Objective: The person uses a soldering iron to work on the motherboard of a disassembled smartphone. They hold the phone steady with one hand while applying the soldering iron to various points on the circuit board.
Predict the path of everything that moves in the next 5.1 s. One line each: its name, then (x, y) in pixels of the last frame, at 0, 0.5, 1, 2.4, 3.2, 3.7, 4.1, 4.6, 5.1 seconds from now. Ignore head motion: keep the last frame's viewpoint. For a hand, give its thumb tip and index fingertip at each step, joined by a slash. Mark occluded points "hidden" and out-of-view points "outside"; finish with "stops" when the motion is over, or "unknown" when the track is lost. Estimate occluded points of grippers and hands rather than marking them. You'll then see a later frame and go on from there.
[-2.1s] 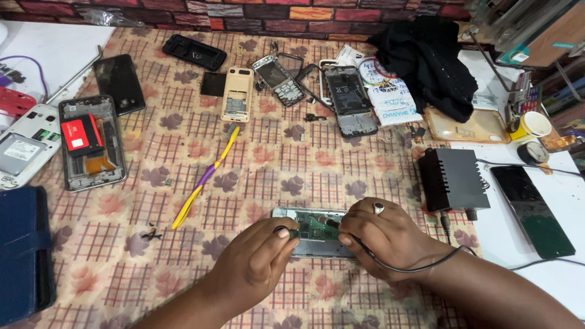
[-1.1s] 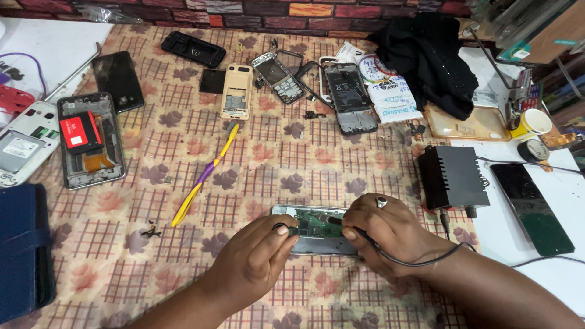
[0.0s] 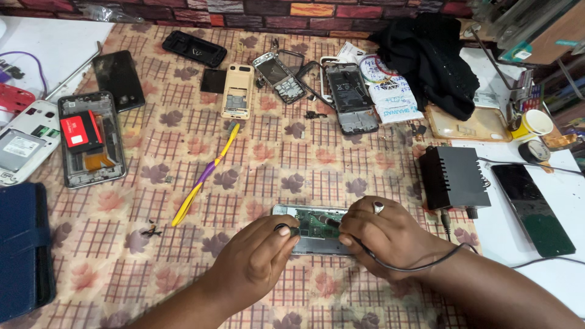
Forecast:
right hand: (341, 237)/(346, 232) (345, 230)/(350, 225) (339, 236)/(344, 229) (346, 227)/(352, 224) stops

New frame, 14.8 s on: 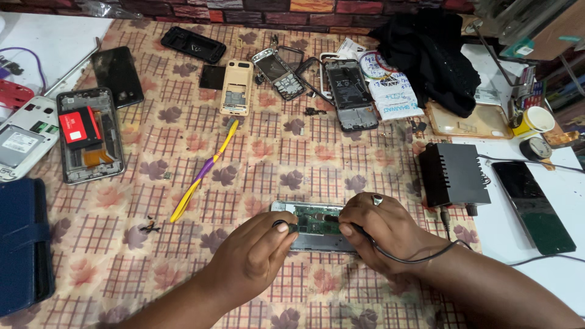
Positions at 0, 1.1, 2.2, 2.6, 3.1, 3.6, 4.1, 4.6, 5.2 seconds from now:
black corded soldering iron: (338, 220) (335, 222) (335, 223) (335, 223) (336, 223) (346, 209) (347, 195) (343, 218) (353, 189)
right hand: (341, 227)/(349, 223) (340, 232)/(345, 224) (338, 233)/(348, 228) (339, 233)/(348, 227) (341, 230)/(348, 226) (350, 211)/(352, 204) (356, 186)/(352, 188) (342, 217)/(350, 217) (366, 180)/(360, 181)

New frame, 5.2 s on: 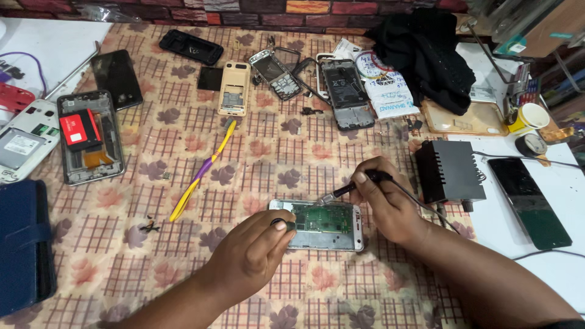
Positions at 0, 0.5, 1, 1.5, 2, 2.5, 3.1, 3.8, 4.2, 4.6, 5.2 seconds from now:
black corded soldering iron: (350, 187) (346, 195) (335, 218) (344, 199) (346, 189) (342, 207) (328, 226) (347, 192) (345, 198) (345, 204) (347, 205)
right hand: (363, 178)/(357, 179) (356, 187)/(355, 188) (340, 225)/(351, 229) (348, 186)/(348, 191) (358, 180)/(351, 184) (339, 207)/(347, 197) (340, 239)/(347, 236) (356, 183)/(353, 186) (353, 190)/(354, 190) (349, 204)/(352, 198) (350, 204)/(352, 196)

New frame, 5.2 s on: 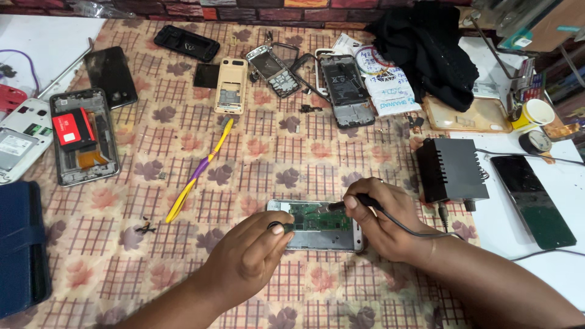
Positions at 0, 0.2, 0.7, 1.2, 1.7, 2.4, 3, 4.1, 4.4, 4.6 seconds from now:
black corded soldering iron: (346, 204) (345, 205) (339, 213) (342, 200) (347, 192) (340, 209) (346, 193) (330, 226) (346, 198) (346, 200)
right hand: (349, 203)/(351, 195) (347, 205)/(350, 195) (341, 216)/(348, 209) (346, 189)/(346, 190) (355, 182)/(352, 184) (343, 211)/(350, 205) (354, 182)/(352, 185) (339, 235)/(346, 233) (352, 194)/(352, 189) (352, 198)/(353, 189)

